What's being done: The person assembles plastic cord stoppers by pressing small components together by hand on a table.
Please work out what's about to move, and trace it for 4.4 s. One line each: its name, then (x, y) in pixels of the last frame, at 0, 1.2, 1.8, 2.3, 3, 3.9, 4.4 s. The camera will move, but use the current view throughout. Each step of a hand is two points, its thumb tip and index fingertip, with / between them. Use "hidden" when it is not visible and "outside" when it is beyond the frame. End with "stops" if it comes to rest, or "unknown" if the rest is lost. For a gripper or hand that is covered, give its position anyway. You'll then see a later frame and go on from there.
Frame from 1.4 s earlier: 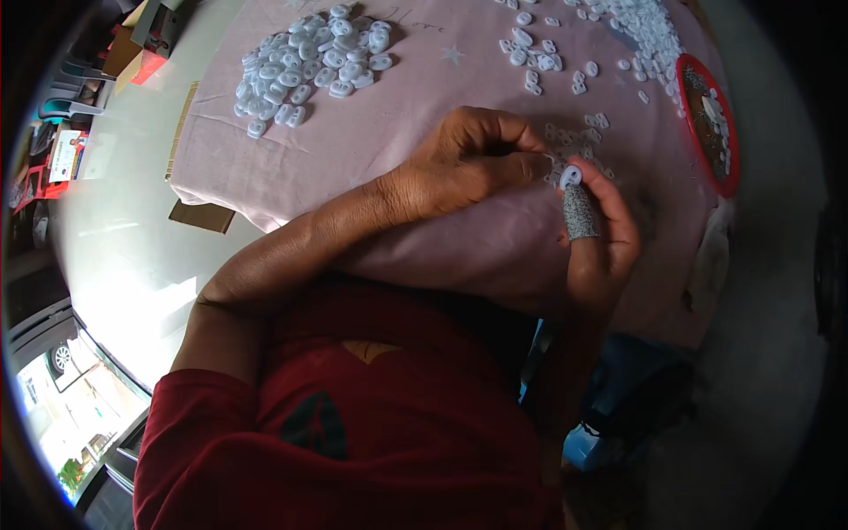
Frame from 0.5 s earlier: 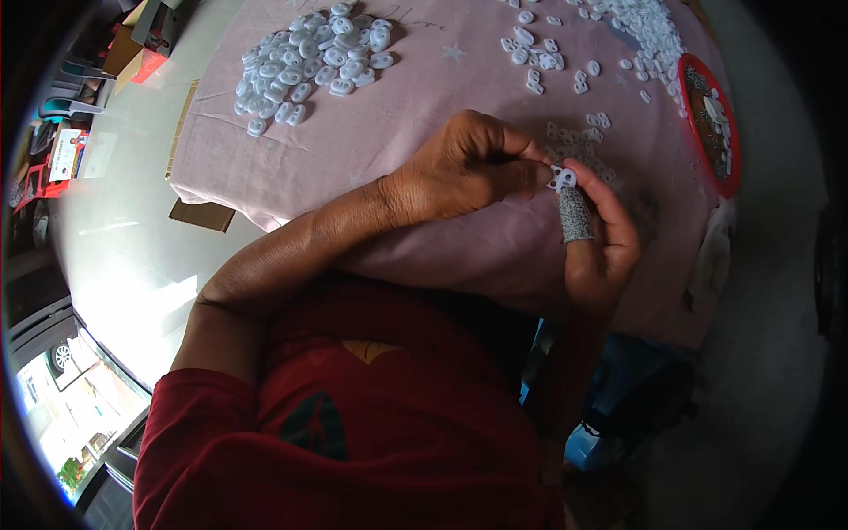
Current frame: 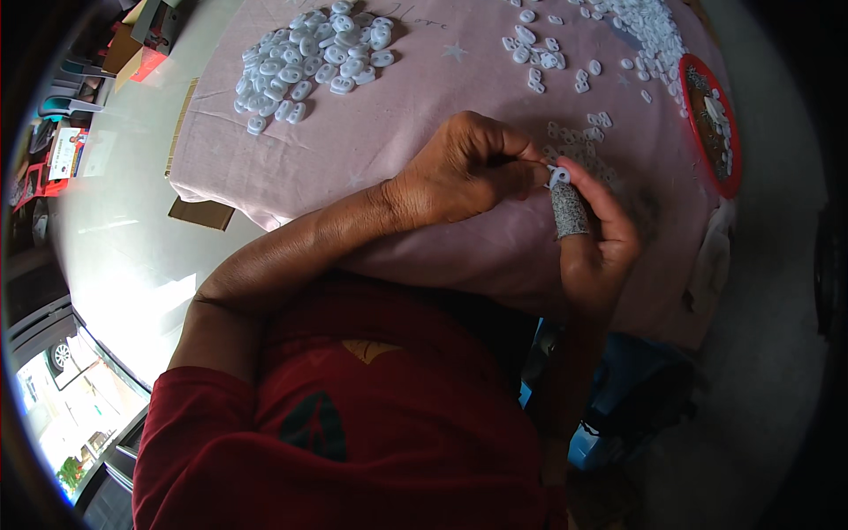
left hand: (537, 176)/(542, 182) (548, 172)/(550, 179) (546, 172)/(554, 173) (546, 173)/(550, 174) (539, 166)/(543, 168) (541, 155)/(546, 159) (540, 155)/(545, 162)
right hand: (570, 205)/(570, 163) (549, 205)/(565, 161) (542, 192)/(560, 153) (542, 194)/(558, 159) (550, 193)/(551, 167) (558, 184)/(568, 175) (561, 188)/(567, 169)

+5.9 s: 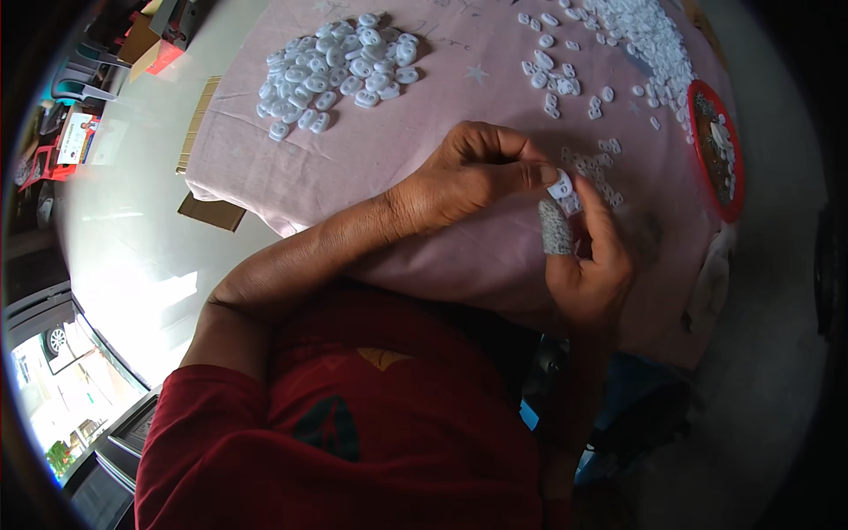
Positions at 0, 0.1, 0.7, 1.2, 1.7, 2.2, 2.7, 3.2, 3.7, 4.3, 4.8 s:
white oval cord stopper shell: (559, 184) (539, 170) hidden hidden (410, 52) stops
small white plastic plunger insert: hidden hidden (542, 167) (542, 167) (542, 167) (542, 167) (542, 167) (562, 174) (579, 179) (575, 182) (582, 186)
left hand: (549, 176)/(556, 183) (526, 164)/(527, 175) (408, 73)/(427, 38) (443, 82)/(459, 55) (548, 223)/(561, 197) outside (589, 458)/(605, 432) (535, 170)/(540, 157) (570, 178)/(573, 182) (570, 181)/(578, 177) (575, 183)/(582, 181)
right hand: (557, 211)/(573, 175) (572, 218)/(579, 192) (590, 221)/(591, 202) (607, 219)/(611, 200) (609, 222)/(607, 200) (607, 223)/(609, 203) (650, 244)/(662, 223) (650, 251)/(656, 226) (650, 248)/(657, 229) (637, 245)/(640, 226) (635, 245)/(640, 233)

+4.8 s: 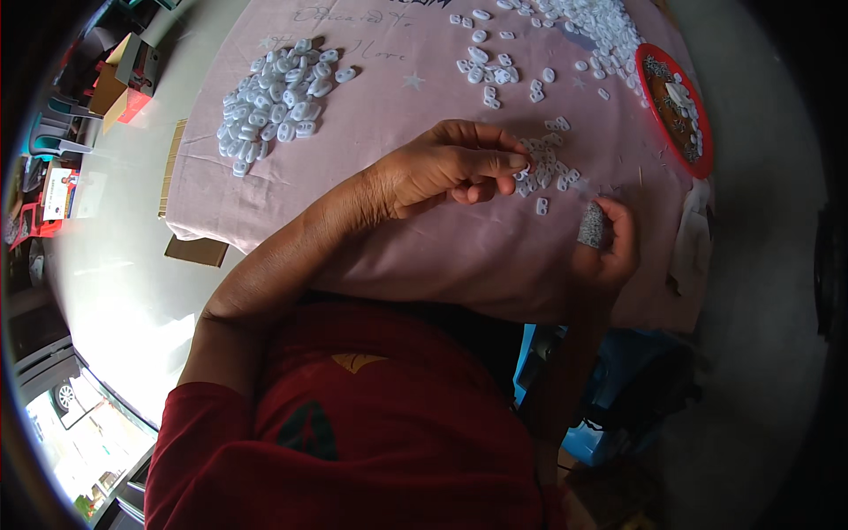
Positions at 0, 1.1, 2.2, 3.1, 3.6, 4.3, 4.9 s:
small white plastic plunger insert: (523, 168) (528, 192) (523, 184) (521, 187) (476, 133) (477, 138) (462, 121)
small metal spring: hidden (534, 199) (527, 190) (524, 192) (485, 140) (488, 144) (473, 125)
left hand: (515, 166)/(525, 164) (519, 197)/(535, 185) (515, 190)/(529, 179) (512, 190)/(523, 183) (471, 144)/(480, 132) (470, 143)/(479, 135) (456, 120)/(462, 111)
right hand: (596, 216)/(598, 203) (540, 214)/(538, 200) (538, 207)/(543, 192) (531, 209)/(533, 194) (549, 206)/(548, 180) (517, 107)/(485, 71) (508, 171)/(490, 144)

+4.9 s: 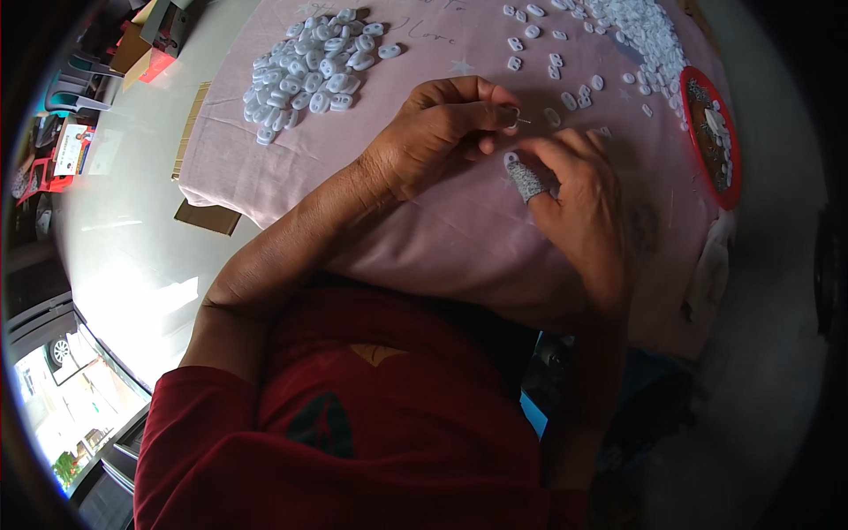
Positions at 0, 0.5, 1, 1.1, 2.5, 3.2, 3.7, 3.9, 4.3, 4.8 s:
small white plastic plunger insert: (515, 117) (538, 150) (541, 165) (541, 167) (547, 185) stops
small metal spring: (525, 122) (546, 158) (549, 173) (549, 174) hidden hidden hidden hidden hidden hidden
white oval cord stopper shell: (511, 160) (556, 175) (566, 198) (567, 198) (558, 204) (556, 207) (556, 206) (554, 206) (557, 206) (560, 201)
left hand: (509, 114)/(514, 106) (527, 149)/(536, 139) (531, 167)/(540, 158) (531, 168)/(540, 159) (536, 187)/(545, 180) stops
right hand: (551, 175)/(537, 144) (569, 192)/(565, 163) (579, 214)/(574, 188) (579, 215)/(577, 188) (564, 224)/(572, 195) stops

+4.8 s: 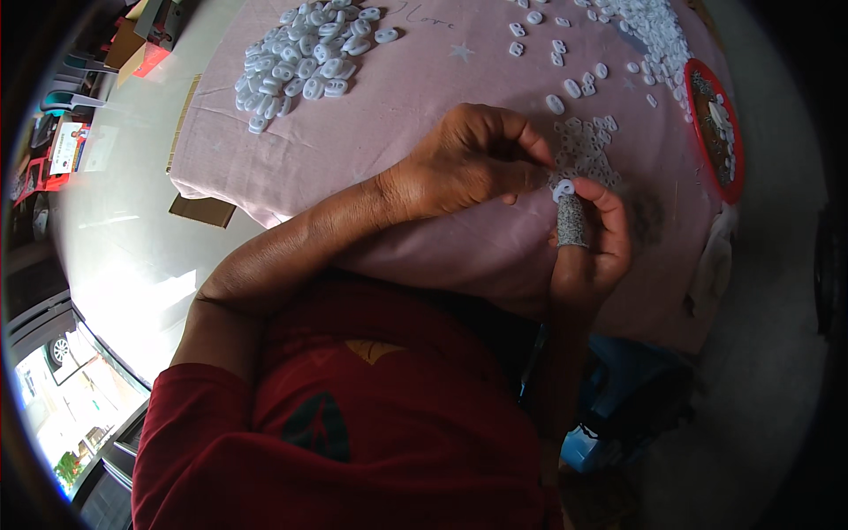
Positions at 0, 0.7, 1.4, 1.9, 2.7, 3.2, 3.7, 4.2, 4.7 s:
white oval cord stopper shell: (563, 189) (553, 197) (533, 200) (533, 200) (574, 192) (580, 184) (569, 181) stops
right hand: (567, 212)/(578, 184) (561, 221)/(566, 192) (567, 209)/(572, 187) (560, 196)/(563, 177) (579, 210)/(580, 184) (595, 204)/(599, 177) (582, 202)/(587, 179) (577, 199)/(579, 176) (581, 197)/(577, 171)

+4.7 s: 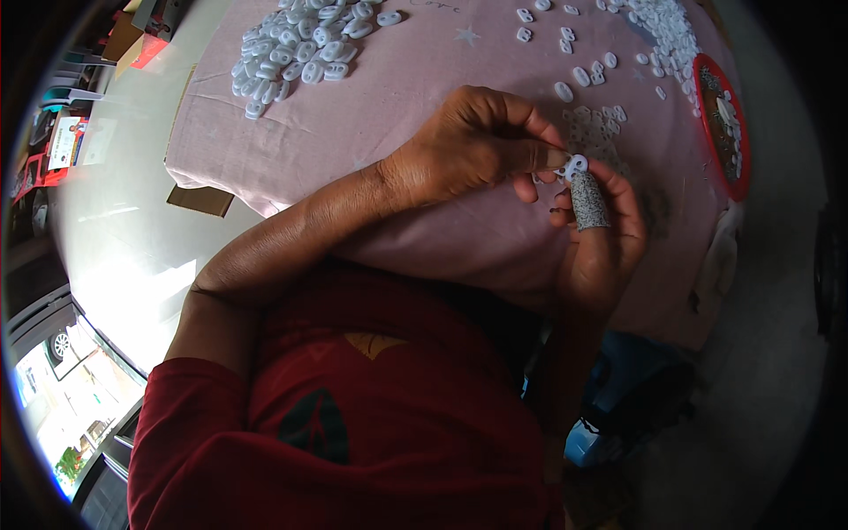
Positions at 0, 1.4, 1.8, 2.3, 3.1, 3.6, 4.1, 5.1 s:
white oval cord stopper shell: (575, 166) (572, 163) (572, 164) (572, 172) (566, 177) (564, 181) (569, 174) hidden
right hand: (590, 188)/(586, 161) (582, 192)/(584, 157) (572, 201)/(586, 155) (563, 196)/(583, 158) (565, 191)/(572, 144) (568, 195)/(569, 145) (572, 192)/(579, 149) (572, 177)/(570, 167)

